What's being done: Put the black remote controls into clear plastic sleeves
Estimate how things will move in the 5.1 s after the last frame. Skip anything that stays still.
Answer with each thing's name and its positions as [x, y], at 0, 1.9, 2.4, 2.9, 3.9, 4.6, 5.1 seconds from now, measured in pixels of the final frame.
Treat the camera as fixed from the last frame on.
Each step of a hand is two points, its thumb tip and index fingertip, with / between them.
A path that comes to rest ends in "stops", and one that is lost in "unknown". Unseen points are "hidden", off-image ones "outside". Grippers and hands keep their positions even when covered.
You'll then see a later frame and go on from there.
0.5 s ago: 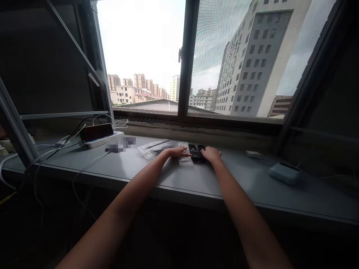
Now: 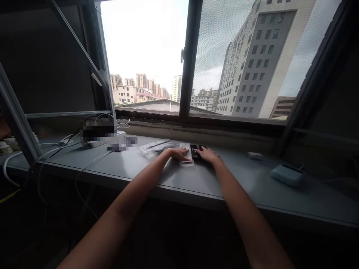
black remote control: [163, 148] [166, 147] [169, 139] [175, 140] [175, 138] [180, 139] [183, 139]
clear plastic sleeve: [160, 149] [165, 148] [170, 138] [176, 140] [175, 138] [180, 138] [182, 137]
left hand: [193, 164]/[189, 150] [176, 147]/[170, 145] [171, 135]/[168, 137] [170, 135]/[171, 135] [173, 135]/[174, 135] [180, 136]/[182, 135] [181, 134]/[184, 134]

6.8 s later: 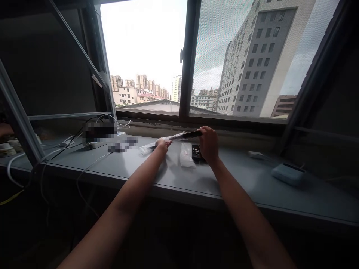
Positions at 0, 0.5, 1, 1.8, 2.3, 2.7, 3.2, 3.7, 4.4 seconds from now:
black remote control: [188, 135] [214, 134] [216, 136] [217, 141] [214, 151] [214, 152] stops
black remote control: [152, 147] [152, 147] [152, 147] [152, 147] [152, 147] [152, 147] [152, 147] [152, 147] [159, 144]
right hand: [200, 135]/[196, 130] [237, 133]/[231, 131] [233, 136]/[231, 132] [233, 140]/[226, 139] [219, 145]/[218, 144] [216, 146]/[222, 143] [215, 151]/[216, 153] [208, 150]/[210, 150] [208, 150]/[210, 150]

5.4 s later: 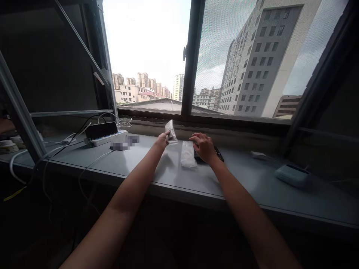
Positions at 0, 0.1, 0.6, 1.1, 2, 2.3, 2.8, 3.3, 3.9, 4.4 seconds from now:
black remote control: [170, 134] [174, 134] [178, 134] [184, 135] [187, 134] [186, 136] [194, 131] [240, 135] [226, 152] [223, 153]
clear plastic sleeve: [171, 132] [174, 132] [177, 132] [183, 134] [186, 133] [185, 134] [168, 137] [177, 143] [187, 151] [187, 153]
left hand: [172, 130]/[172, 130] [173, 130]/[173, 130] [177, 131]/[178, 131] [183, 131]/[186, 131] [183, 131]/[188, 131] [179, 130]/[184, 132] [165, 134]/[165, 134] unknown
right hand: [194, 142]/[189, 140] [190, 144]/[185, 141] [188, 142]/[186, 142] [194, 141]/[189, 142] [198, 139]/[193, 141] [195, 141]/[191, 142] [211, 129]/[208, 125] [262, 137]/[256, 136] [224, 147]/[224, 149] [228, 154]/[222, 148]

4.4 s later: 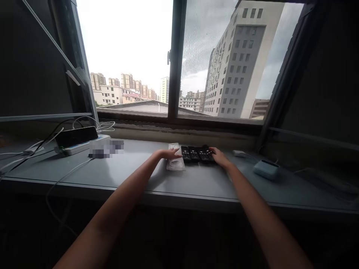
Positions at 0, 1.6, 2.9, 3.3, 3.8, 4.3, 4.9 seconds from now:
clear plastic sleeve: [175, 156] [177, 158] [177, 158] [177, 158] [177, 155] [178, 153] [179, 149]
left hand: [182, 156]/[178, 148] [161, 150]/[161, 151] [161, 151]/[160, 152] [160, 151]/[160, 152] [160, 145]/[160, 147] [175, 135]/[171, 137] [178, 143]/[177, 140]
right hand: [213, 155]/[208, 149] [222, 153]/[216, 148] [220, 152]/[215, 149] [179, 163]/[176, 156] [177, 145]/[175, 145] [178, 140]/[179, 141] [180, 141]/[180, 139]

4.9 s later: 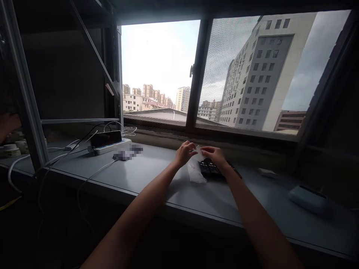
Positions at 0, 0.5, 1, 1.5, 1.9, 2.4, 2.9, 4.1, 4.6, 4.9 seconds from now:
clear plastic sleeve: [196, 159] [196, 161] [196, 163] [204, 155] [207, 153] [202, 151] [201, 153] [200, 151] [202, 151] [205, 149]
left hand: [197, 153]/[196, 150] [197, 155]/[196, 155] [198, 158]/[199, 158] [197, 165]/[200, 163] [188, 167]/[196, 174] [201, 151]/[198, 157] [204, 155]/[198, 158] [198, 154]/[197, 155] [199, 155]/[200, 156] [205, 155]/[201, 156]
right hand: [200, 151]/[199, 150] [200, 149]/[199, 157] [196, 156]/[198, 157] [207, 153]/[207, 153] [211, 151]/[210, 151] [198, 154]/[200, 156] [199, 154]/[201, 155] [198, 154]/[199, 151] [201, 152]/[200, 149] [208, 154]/[203, 149]

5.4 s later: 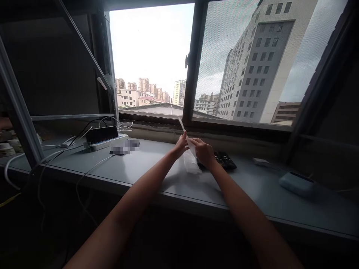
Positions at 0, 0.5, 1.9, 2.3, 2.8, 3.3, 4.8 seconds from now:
black remote control: [228, 160] [228, 160] [227, 159] [224, 159] [208, 143] [189, 155] [191, 143]
clear plastic sleeve: [187, 137] [182, 138] [162, 136] [162, 136] [158, 138] [158, 138] [175, 131]
left hand: [186, 129]/[191, 136] [176, 129]/[177, 130] [154, 131]/[164, 129] [155, 130]/[164, 131] [148, 135]/[158, 131] [146, 137]/[156, 132] [193, 138]/[194, 141]
right hand: [197, 147]/[187, 138] [198, 147]/[187, 138] [226, 156]/[232, 159] [224, 160]/[227, 159] [207, 144]/[205, 139] [194, 160]/[187, 152] [190, 150]/[190, 140]

